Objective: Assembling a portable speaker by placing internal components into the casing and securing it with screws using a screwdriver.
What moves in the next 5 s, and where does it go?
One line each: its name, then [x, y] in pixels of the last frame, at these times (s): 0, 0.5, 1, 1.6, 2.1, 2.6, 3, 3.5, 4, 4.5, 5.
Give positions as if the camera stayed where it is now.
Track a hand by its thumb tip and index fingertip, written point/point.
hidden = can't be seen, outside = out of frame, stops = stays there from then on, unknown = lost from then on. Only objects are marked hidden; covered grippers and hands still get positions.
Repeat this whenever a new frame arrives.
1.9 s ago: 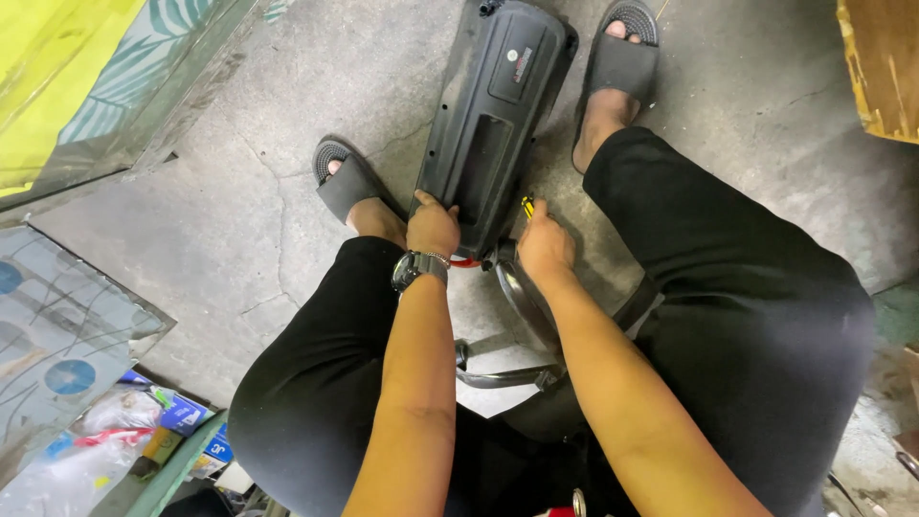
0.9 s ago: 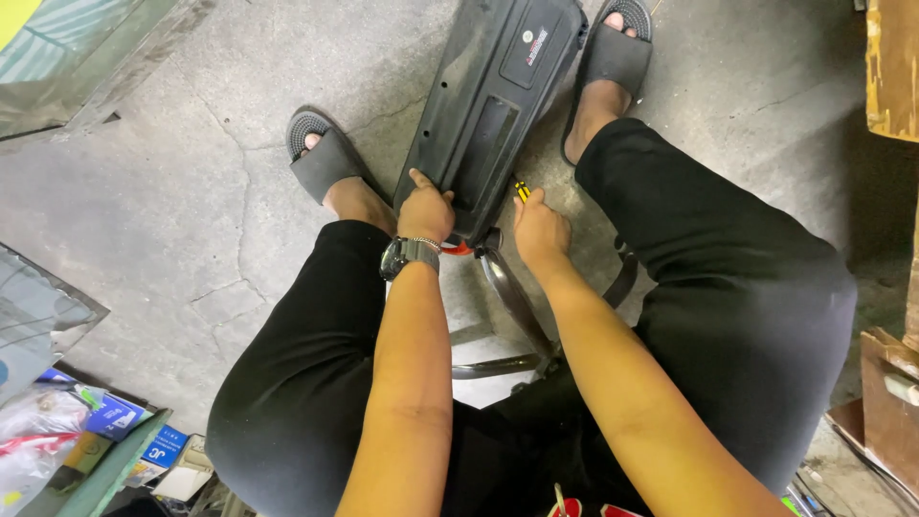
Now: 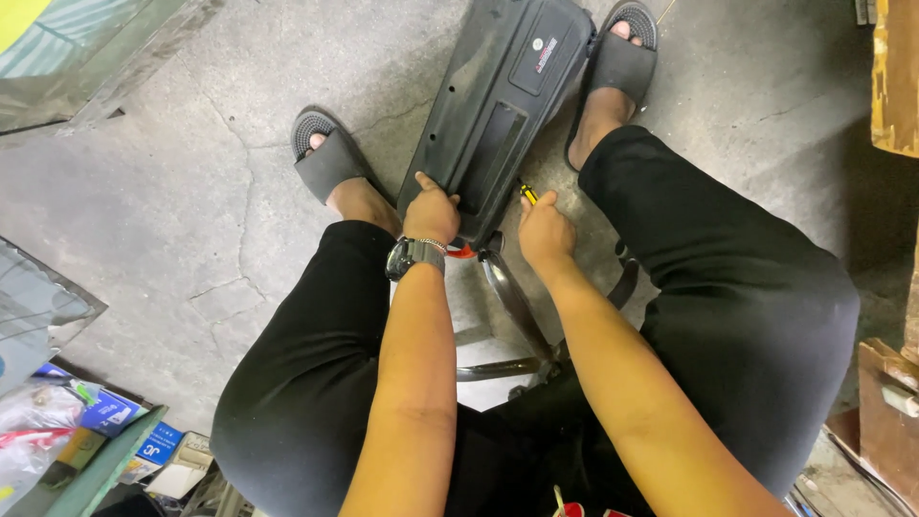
right hand: [524, 203]/[543, 208] [527, 200]/[543, 204] [526, 197]/[542, 205] [525, 198]/[543, 206] [529, 193]/[544, 199] [524, 196]/[541, 201] [517, 199]/[539, 208] [524, 190]/[543, 198] [519, 188]/[541, 204] [526, 184]/[545, 195] [525, 183]/[544, 195]

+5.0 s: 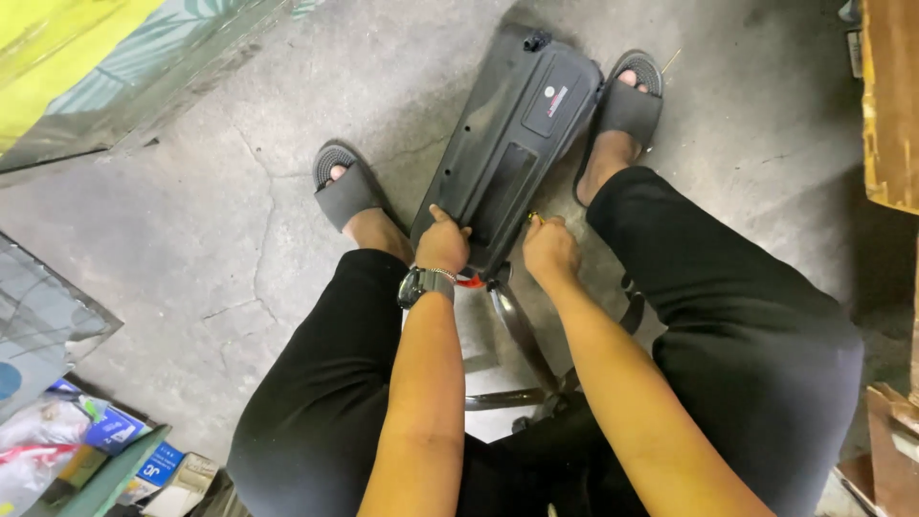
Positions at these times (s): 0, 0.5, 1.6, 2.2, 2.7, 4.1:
left hand: [466, 226]/[430, 205] [468, 227]/[430, 206] [483, 189]/[477, 179] [489, 197]/[487, 182] [491, 201]/[488, 182] [483, 205]/[484, 192]
right hand: [532, 216]/[550, 228] [530, 214]/[545, 231] [534, 233]/[546, 228] [533, 239]/[542, 232] [530, 237]/[540, 229] [535, 235]/[529, 215]

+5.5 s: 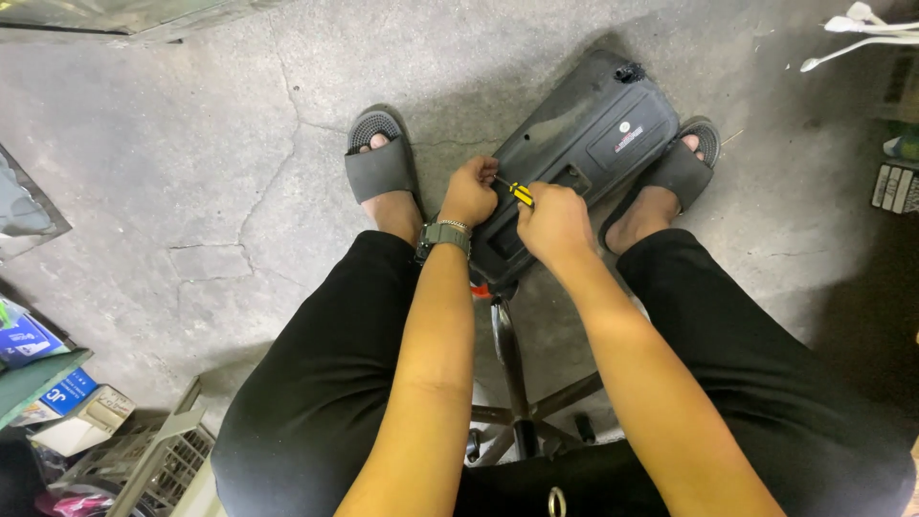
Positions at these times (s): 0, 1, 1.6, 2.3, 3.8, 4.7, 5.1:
yellow and black screwdriver: [518, 191] [501, 191] [492, 190] [498, 195] [491, 187] stops
left hand: [482, 184]/[498, 164] [506, 208]/[478, 178] [500, 210]/[481, 176] stops
right hand: [525, 208]/[531, 207] [503, 208]/[513, 207] [492, 204]/[506, 203] [492, 205]/[514, 209] [488, 207]/[504, 206] stops

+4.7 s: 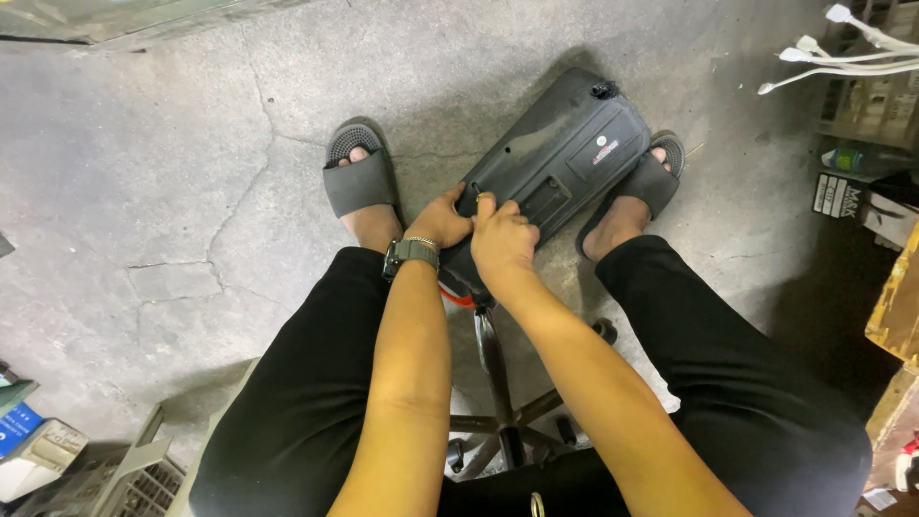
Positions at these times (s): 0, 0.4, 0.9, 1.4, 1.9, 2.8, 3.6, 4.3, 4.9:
black portable speaker with orange handle: [543, 180] [542, 180] [543, 180] [543, 181] [543, 179] [544, 179] [542, 181] [523, 187] [575, 338]
yellow and black screwdriver: [480, 197] [479, 196] [480, 202] [478, 194] [479, 203] [475, 197] [476, 201] [589, 346] [740, 305]
left hand: [482, 218]/[462, 189] [486, 220]/[462, 189] [483, 217]/[461, 189] [487, 218]/[461, 188] [485, 217]/[461, 189] [484, 220]/[460, 190] [485, 221]/[460, 192] [463, 304]/[452, 291] [571, 401]/[516, 386]
right hand: [475, 216]/[494, 216] [480, 216]/[495, 214] [474, 213]/[494, 217] [485, 214]/[495, 208] [477, 218]/[492, 221] [473, 214]/[487, 218] [473, 215]/[488, 217] [618, 371]/[614, 381] [762, 335]/[733, 347]

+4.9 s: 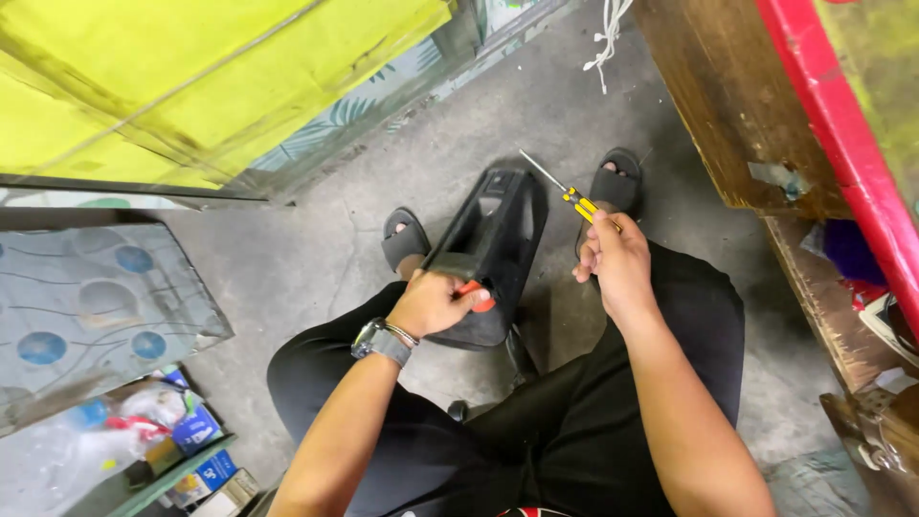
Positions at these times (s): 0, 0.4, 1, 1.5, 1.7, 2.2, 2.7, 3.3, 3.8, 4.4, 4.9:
black portable speaker with orange handle: [485, 256] [482, 270] [486, 251] [444, 218] [437, 208] [441, 175] [438, 171] [413, 174] stops
yellow and black screwdriver: [574, 198] [570, 198] [566, 198] [571, 195] [563, 196] [555, 200] [553, 198] [548, 201] [533, 207] [524, 210] [526, 209]
left hand: [489, 296]/[463, 304] [485, 294]/[446, 299] [477, 242]/[454, 273] [414, 178]/[384, 192] [386, 174]/[357, 166] [386, 155]/[377, 152] [445, 207]/[377, 154] [382, 216]/[342, 141] [379, 209]/[337, 137] [378, 204]/[335, 136] [373, 215]/[334, 132]
right hand: [600, 214]/[593, 232] [595, 212]/[588, 233] [589, 208]/[583, 232] [593, 211]/[586, 232] [586, 212]/[580, 234] [576, 215]/[571, 235] [573, 214]/[568, 234] [569, 216]/[565, 237] [554, 219]/[550, 242] [543, 221]/[538, 243] [544, 222]/[540, 244]

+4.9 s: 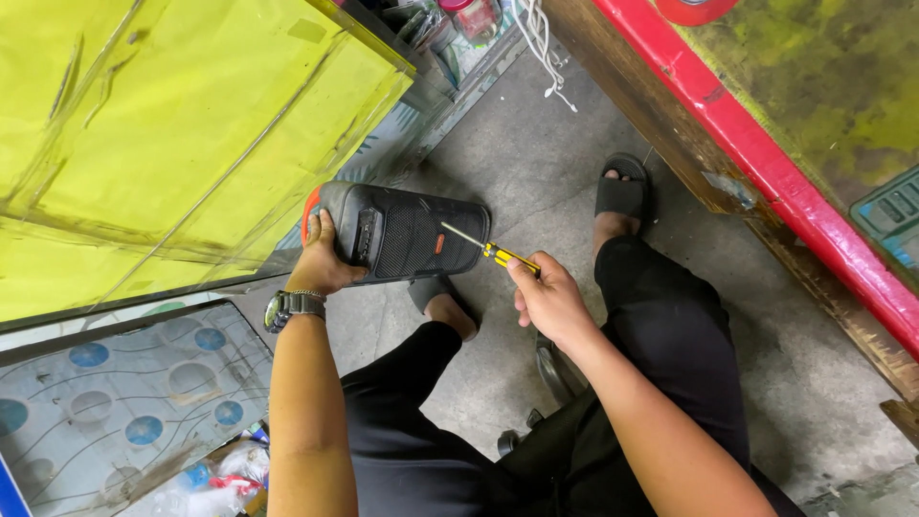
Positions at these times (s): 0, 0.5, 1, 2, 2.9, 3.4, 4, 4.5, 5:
yellow and black screwdriver: [492, 251] [492, 253] [493, 252] [492, 253] [498, 245] [519, 226] [514, 228] stops
right hand: [512, 261]/[515, 282] [512, 262]/[514, 281] [512, 261]/[514, 281] [511, 263]/[513, 283] [517, 256]/[517, 276] [538, 242]/[534, 263] stops

